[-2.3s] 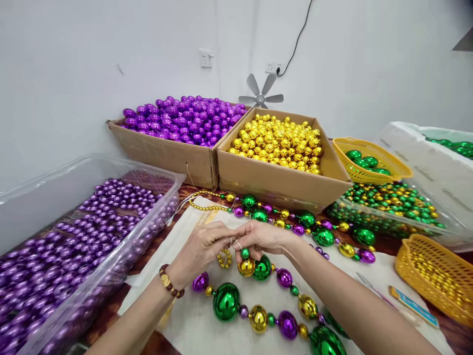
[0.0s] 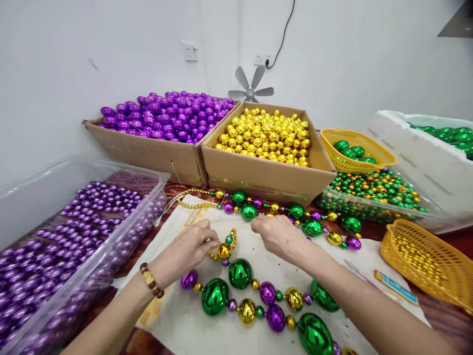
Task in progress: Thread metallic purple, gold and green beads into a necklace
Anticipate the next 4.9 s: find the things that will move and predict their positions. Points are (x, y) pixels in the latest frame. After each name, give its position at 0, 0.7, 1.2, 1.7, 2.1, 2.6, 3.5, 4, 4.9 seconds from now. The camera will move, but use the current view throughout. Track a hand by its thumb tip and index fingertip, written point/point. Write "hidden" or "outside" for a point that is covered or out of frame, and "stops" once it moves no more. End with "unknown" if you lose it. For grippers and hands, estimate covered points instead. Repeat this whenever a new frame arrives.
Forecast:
purple, gold and green bead necklace: (248, 291) (256, 285) hidden hidden hidden hidden hidden hidden hidden
left hand: (222, 245)/(218, 255) (223, 204)/(225, 210) unknown
right hand: (265, 232)/(257, 237) (252, 209)/(247, 219) unknown

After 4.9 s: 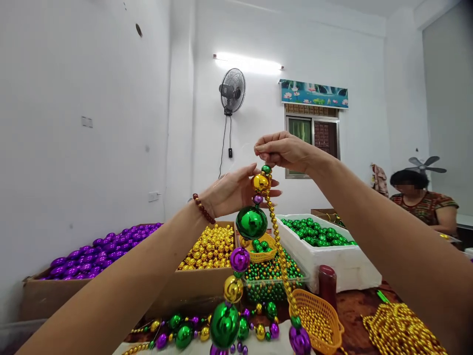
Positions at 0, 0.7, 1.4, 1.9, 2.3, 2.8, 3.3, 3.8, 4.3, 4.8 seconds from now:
purple, gold and green bead necklace: (248, 261) (253, 273) (223, 337) outside outside outside outside outside outside outside
left hand: (262, 164)/(269, 175) (259, 175)/(250, 176) (228, 258)/(226, 262) (192, 288)/(189, 294) (181, 296)/(178, 303) (185, 319)/(183, 325) (182, 329)/(180, 335) (180, 338)/(177, 348) (182, 335)/(180, 342) (178, 328)/(178, 333)
right hand: (256, 150)/(261, 154) (242, 162)/(244, 164) (220, 250)/(220, 254) (207, 269)/(204, 275) (183, 328)/(174, 339) (192, 338)/(184, 334) outside (192, 303)/(184, 292) (180, 331)/(178, 339) (189, 333)/(188, 341)

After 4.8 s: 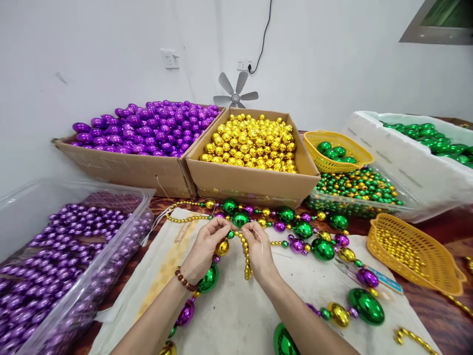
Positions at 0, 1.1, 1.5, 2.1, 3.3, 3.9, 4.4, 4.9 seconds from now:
purple, gold and green bead necklace: (259, 281) (266, 283) (265, 281) (265, 281) (268, 278) (264, 278) (263, 282) (265, 283)
left hand: (232, 226)/(232, 229) (248, 227)/(244, 226) (246, 224)/(242, 226) (244, 226)/(239, 224) (245, 222)/(244, 225) (232, 216)/(229, 219) (238, 222)/(233, 225) (248, 234)/(244, 235)
right hand: (244, 228)/(243, 233) (246, 216)/(244, 219) (247, 228)/(247, 232) (247, 239)/(247, 246) (257, 228)/(252, 214) (250, 236)/(250, 243) (255, 239)/(256, 249) (252, 218)/(248, 223)

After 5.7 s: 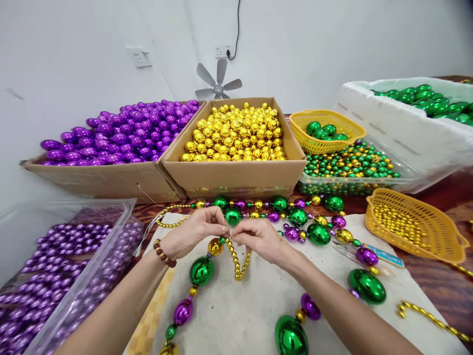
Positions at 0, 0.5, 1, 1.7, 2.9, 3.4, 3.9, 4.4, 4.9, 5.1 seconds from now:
purple, gold and green bead necklace: (255, 281) (255, 282) (254, 281) (255, 281) (257, 284) (267, 289) (269, 297) (271, 299) (272, 303) (272, 304)
small pink thread snips: (347, 254) (347, 254) (347, 254) (347, 254) hidden (346, 247) (339, 259) (284, 262) (279, 264) (280, 264)
left hand: (230, 230)/(226, 228) (228, 227)/(226, 229) (225, 222)/(227, 224) (222, 218)/(219, 220) (253, 232)/(248, 232) (272, 242)/(263, 243) (270, 239)/(260, 241) (274, 239)/(267, 242) (277, 241)/(268, 243) (278, 242)/(269, 243)
right hand: (237, 238)/(231, 242) (234, 225)/(228, 231) (228, 222)/(225, 225) (255, 209)/(252, 212) (315, 223)/(312, 226) (341, 249)/(348, 246) (345, 260)/(341, 263) (297, 266)/(290, 265) (285, 269)/(281, 270) (285, 266)/(279, 271)

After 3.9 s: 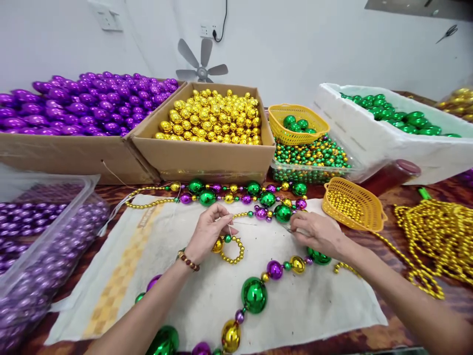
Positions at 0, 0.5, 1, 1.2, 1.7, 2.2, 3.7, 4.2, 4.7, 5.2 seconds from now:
small pink thread snips: (294, 233) (248, 235) (243, 237) (244, 237) (245, 236) (303, 223) (339, 247) stops
left hand: (235, 215)/(227, 217) (239, 215)/(233, 218) (241, 216)/(234, 219) (242, 217)/(235, 219) (242, 217)/(237, 219) (246, 216)/(239, 217) unknown
right hand: (297, 231)/(294, 235) (257, 236)/(251, 236) (246, 239)/(244, 241) (246, 236)/(242, 242) (247, 236)/(245, 243) (296, 223)/(287, 221) (282, 232)/(281, 231) (252, 214)/(252, 219) (305, 198)/(303, 202) (333, 228)/(332, 228)

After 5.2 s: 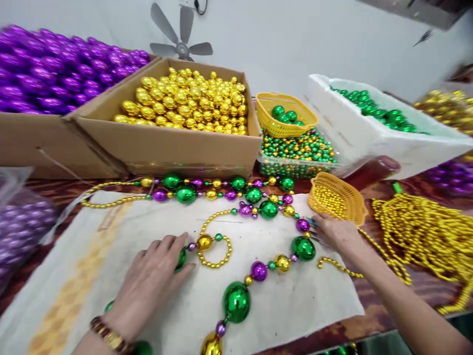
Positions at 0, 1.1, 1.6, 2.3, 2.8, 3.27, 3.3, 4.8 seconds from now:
purple, gold and green bead necklace: (218, 266) (215, 254) (207, 230) (205, 225) stops
blue and yellow lighter: (313, 226) (205, 195) (175, 182) (173, 180) (167, 179) hidden hidden hidden
left hand: (186, 259)/(186, 239) (171, 217)/(174, 204) (148, 195)/(149, 181) (145, 190)/(140, 179) (146, 191)/(139, 179) (146, 191)/(139, 180) (146, 191)/(139, 180) (148, 197)/(143, 181)
right hand: (316, 224)/(315, 224) (205, 201)/(199, 203) (175, 187)/(177, 193) (166, 171)/(171, 188) (160, 171)/(177, 190) (161, 173)/(176, 189) (161, 172)/(176, 189) (166, 180)/(182, 192)

